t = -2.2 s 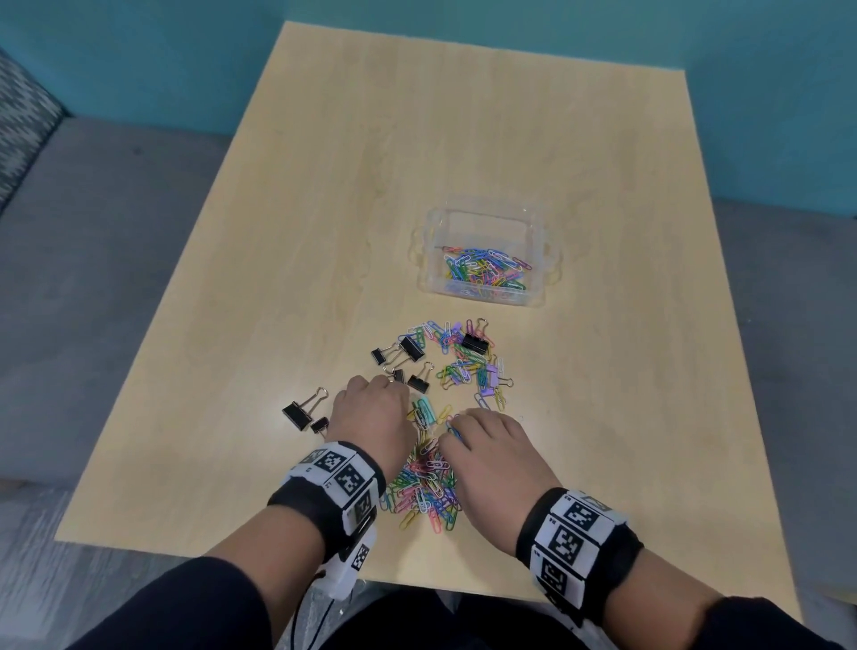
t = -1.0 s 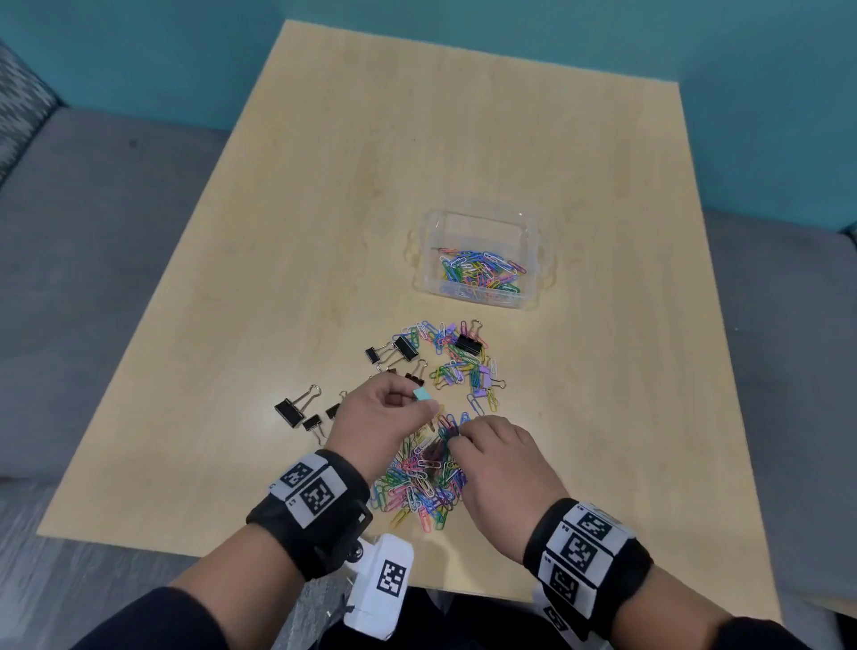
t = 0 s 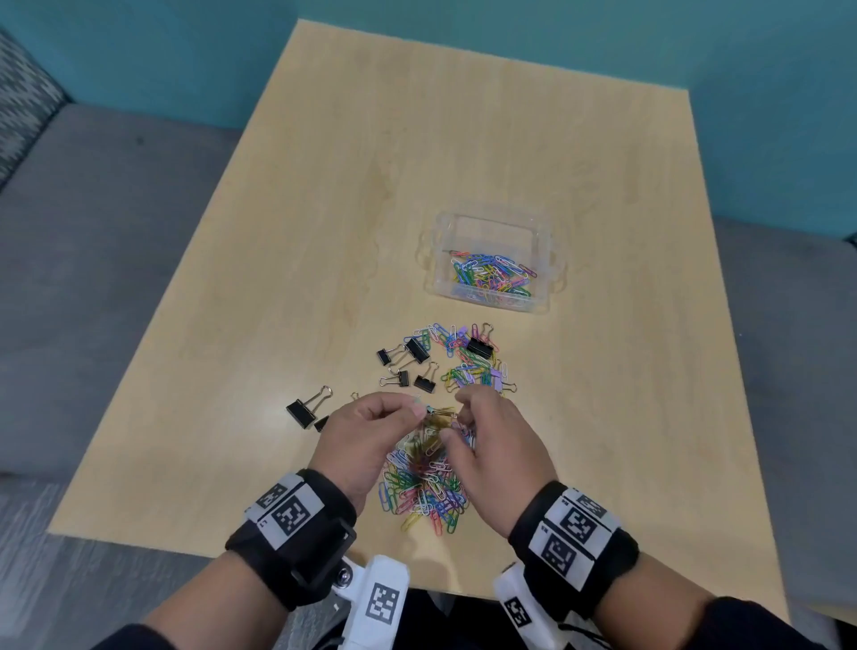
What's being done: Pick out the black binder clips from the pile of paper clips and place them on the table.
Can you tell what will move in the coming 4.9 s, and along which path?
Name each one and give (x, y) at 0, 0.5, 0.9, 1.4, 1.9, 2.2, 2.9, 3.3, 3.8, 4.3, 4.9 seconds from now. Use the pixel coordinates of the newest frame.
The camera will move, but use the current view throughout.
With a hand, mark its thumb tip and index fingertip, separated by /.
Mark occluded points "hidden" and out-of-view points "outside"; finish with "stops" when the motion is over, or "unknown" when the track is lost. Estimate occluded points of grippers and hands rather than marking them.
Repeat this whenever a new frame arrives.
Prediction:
teal binder clip: (428, 410) (342, 398) (347, 391) stops
medium black binder clip: (416, 350) (416, 350) (416, 350) (416, 350) (416, 350) (416, 350) (416, 350) (416, 350) (416, 350) (407, 354) (394, 362)
small black binder clip: (384, 357) (384, 357) (384, 357) (384, 357) (384, 357) (384, 357) (384, 357) (384, 357) (384, 357) (376, 348) (379, 333)
small black binder clip: (403, 379) (403, 379) (403, 379) (403, 379) (403, 379) (403, 379) (403, 379) (403, 379) (383, 373) (376, 369) (368, 365)
small black binder clip: (424, 385) (424, 385) (424, 385) (424, 385) (414, 389) (405, 392) (397, 405) hidden hidden hidden hidden
small purple binder clip: hidden (360, 405) (364, 381) stops
bunch of colored paper clips: (423, 482) (406, 486) (401, 498) (445, 505) (466, 475) (465, 473) (460, 469) (458, 473) (429, 479) stops
left hand: (421, 408)/(418, 406) (354, 404)/(337, 396) (341, 422)/(335, 398) (454, 430)/(470, 384) (448, 447)/(445, 410) (449, 445)/(438, 407) (438, 466)/(427, 432) (436, 446)/(436, 430) (392, 437)/(395, 411) (408, 418)/(413, 387) (434, 379)/(448, 335)
right hand: (447, 432)/(454, 409) (425, 468)/(409, 421) (424, 512)/(414, 461) (469, 487)/(465, 440) (496, 473)/(497, 434) (495, 485)/(494, 444) (495, 472)/(500, 441) (488, 495)/(492, 462) (442, 475)/(444, 424) (454, 472)/(455, 425) (477, 469)/(469, 424)

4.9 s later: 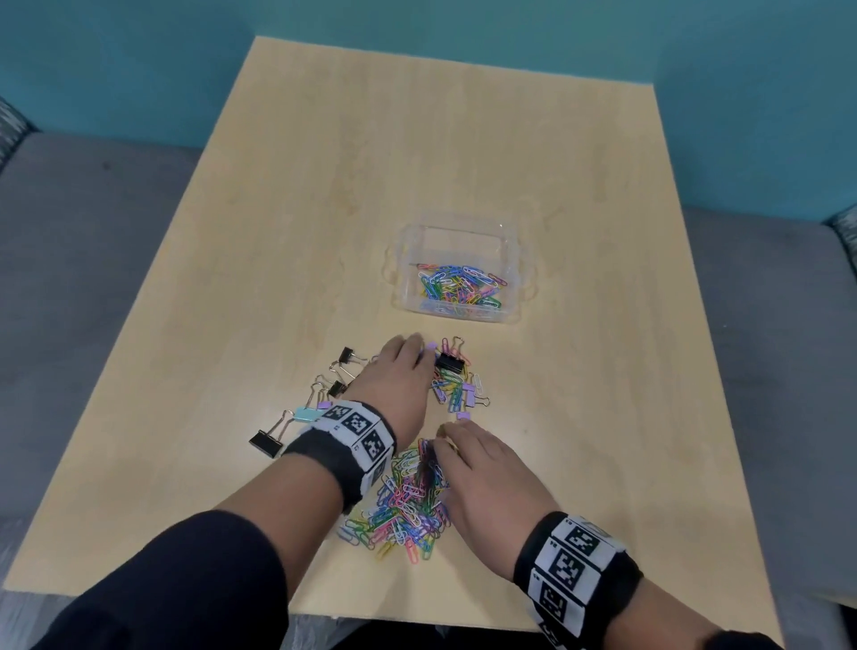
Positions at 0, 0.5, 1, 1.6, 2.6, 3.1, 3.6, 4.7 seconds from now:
bunch of colored paper clips: (406, 503) (426, 503) stops
left hand: (407, 398)/(420, 351) (420, 440)/(421, 392) (419, 431)/(426, 385) (390, 455)/(404, 410) (396, 454)/(407, 434) (375, 419)/(382, 376) (396, 442)/(411, 408) (440, 429)/(445, 406)
right hand: (450, 491)/(441, 444) (464, 488)/(455, 445) (465, 498)/(459, 453) (441, 481)/(432, 442) (446, 455)/(424, 416) (478, 487)/(456, 455) (450, 492)/(431, 438) (485, 455)/(466, 419)

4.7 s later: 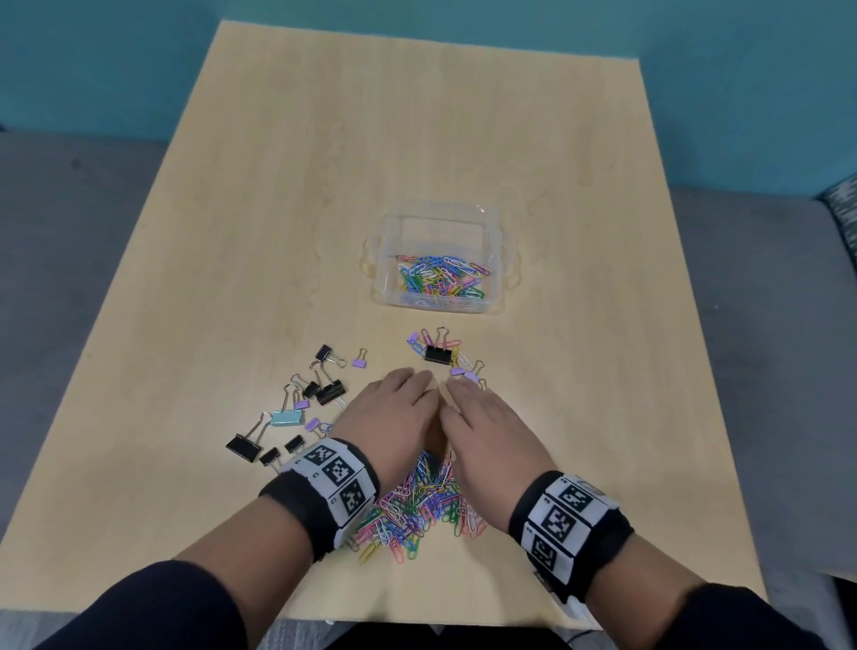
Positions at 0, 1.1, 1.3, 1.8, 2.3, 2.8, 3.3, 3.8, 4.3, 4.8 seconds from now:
large black binder clip: (438, 355) (436, 361) (432, 362) (434, 363) (431, 368) (371, 344) (347, 333) (351, 341) stops
bunch of colored paper clips: (418, 509) (418, 509) (418, 509) (418, 509) (418, 509) (418, 509) (418, 509) (418, 509) (418, 494) (418, 488)
left hand: (422, 426)/(428, 402) (404, 427)/(437, 381) (418, 427)/(456, 382) (413, 419)/(434, 380) (416, 409)/(430, 378) (376, 379)/(377, 365) (372, 406)/(380, 387) (401, 408)/(411, 381) (402, 436)/(399, 391) (402, 455)/(384, 406)
right hand: (468, 451)/(449, 414) (482, 456)/(462, 411) (493, 458)/(477, 415) (480, 421)/(468, 378) (476, 425)/(457, 364) (459, 423)/(439, 369) (452, 410)/(426, 353) (443, 455)/(421, 396) (448, 466)/(436, 412) (451, 485)/(440, 433)

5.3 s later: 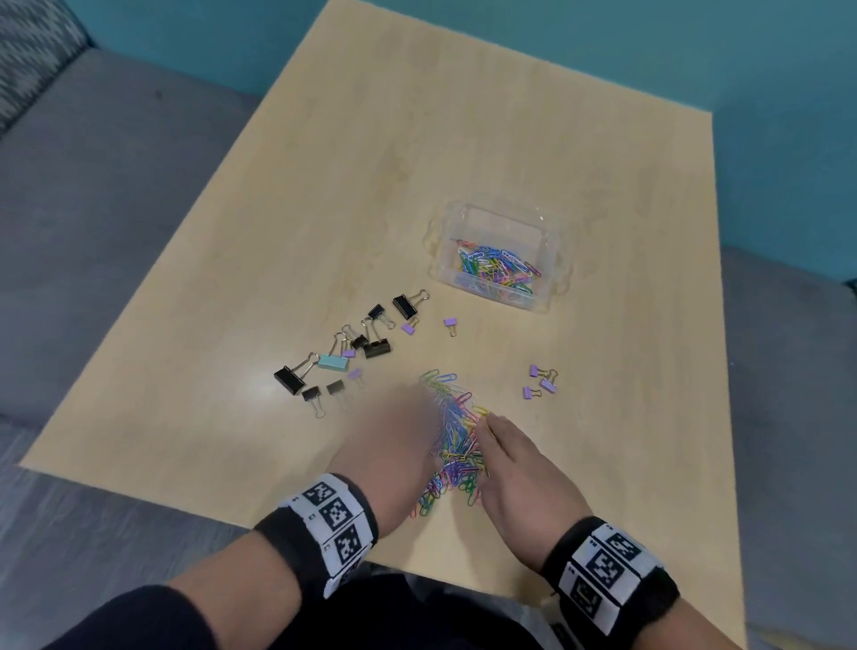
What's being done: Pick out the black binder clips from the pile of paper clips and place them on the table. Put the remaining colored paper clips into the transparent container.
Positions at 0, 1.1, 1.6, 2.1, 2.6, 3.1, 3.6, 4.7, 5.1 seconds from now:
bunch of colored paper clips: (453, 449) (437, 445) (437, 445) (438, 434) (447, 418) (457, 429) (466, 411) (466, 411) (454, 424)
left hand: (435, 457)/(423, 407) (389, 511)/(376, 426) (351, 424)/(362, 389) (427, 462)/(432, 393) (415, 451)/(423, 433) (420, 428)/(423, 428) (443, 378)/(445, 373) (432, 463)/(429, 464) (433, 472)/(414, 387)
right hand: (486, 478)/(483, 428) (498, 505)/(500, 451) (499, 496)/(499, 442) (443, 461)/(450, 396) (474, 444)/(473, 431) (491, 435)/(487, 437) (512, 400)/(514, 395) (457, 481)/(452, 480) (458, 473)/(481, 402)

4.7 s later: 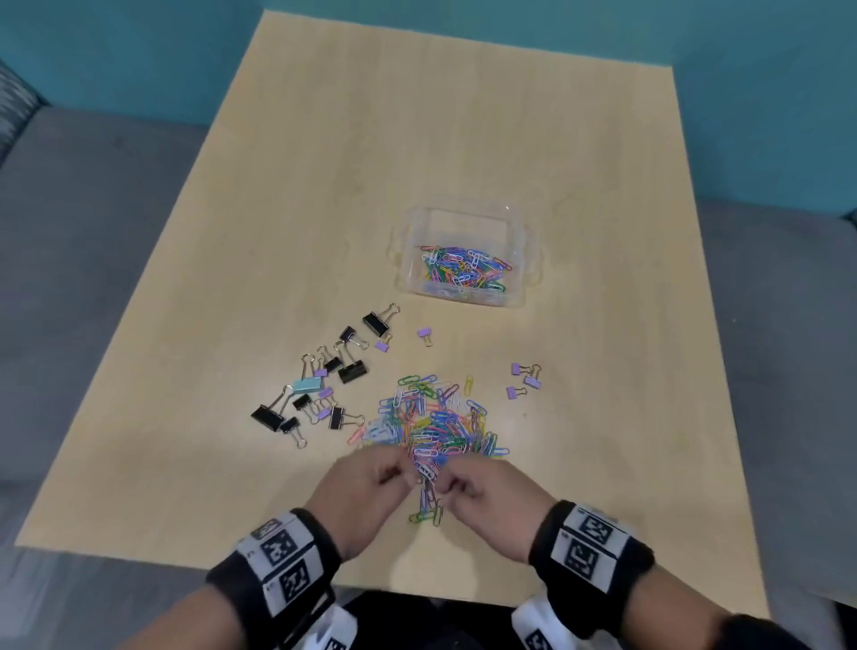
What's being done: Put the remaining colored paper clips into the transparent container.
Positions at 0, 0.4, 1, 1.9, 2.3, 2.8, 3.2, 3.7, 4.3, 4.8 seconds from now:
small black binder clip: (337, 418) (337, 418) (337, 418) (337, 418) (337, 418) (337, 418) (337, 418) (334, 413) (312, 414) (312, 414)
bunch of colored paper clips: (431, 432) (431, 444) (438, 447) (433, 447) (433, 447) (433, 447) (433, 447) (414, 453) (437, 454) (443, 443)
left hand: (416, 485)/(414, 486) (423, 491)/(392, 407) (413, 465)/(410, 464) (430, 329)/(425, 334) (453, 259)/(456, 248) (384, 508)/(383, 464) (401, 505)/(392, 452) (381, 491)/(370, 432) (412, 478)/(400, 431) (426, 483)/(409, 398)
right hand: (446, 498)/(442, 498) (449, 488)/(463, 412) (466, 452)/(464, 446) (488, 351)/(499, 347) (491, 269)/(494, 265) (417, 434)/(413, 379) (449, 363)/(464, 318) (428, 450)/(428, 392) (479, 465)/(461, 416) (460, 484)/(477, 401)

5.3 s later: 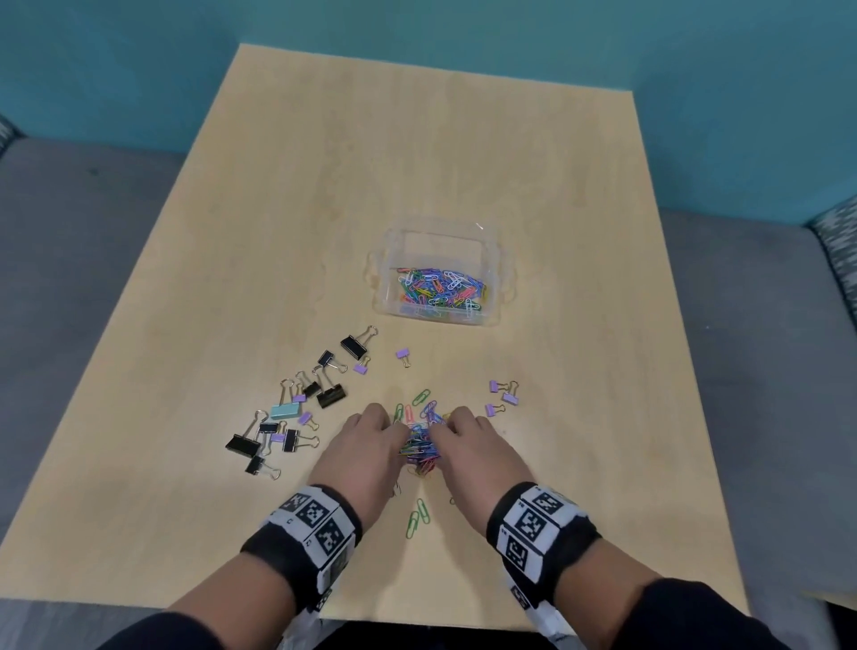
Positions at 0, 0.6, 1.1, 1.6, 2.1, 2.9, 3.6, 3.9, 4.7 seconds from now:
left hand: (399, 457)/(398, 444) (401, 439)/(398, 440) (405, 328)/(402, 330) (406, 343)/(409, 340) (392, 505)/(408, 498) (398, 442)/(396, 437) (394, 442)/(393, 445) (399, 434)/(393, 435) (389, 352)/(399, 346)
right hand: (452, 465)/(437, 443) (449, 439)/(450, 446) (467, 336)/(471, 333) (477, 344)/(472, 343) (453, 506)/(434, 507) (440, 452)/(433, 440) (452, 466)/(439, 451) (450, 437)/(451, 438) (476, 373)/(462, 364)

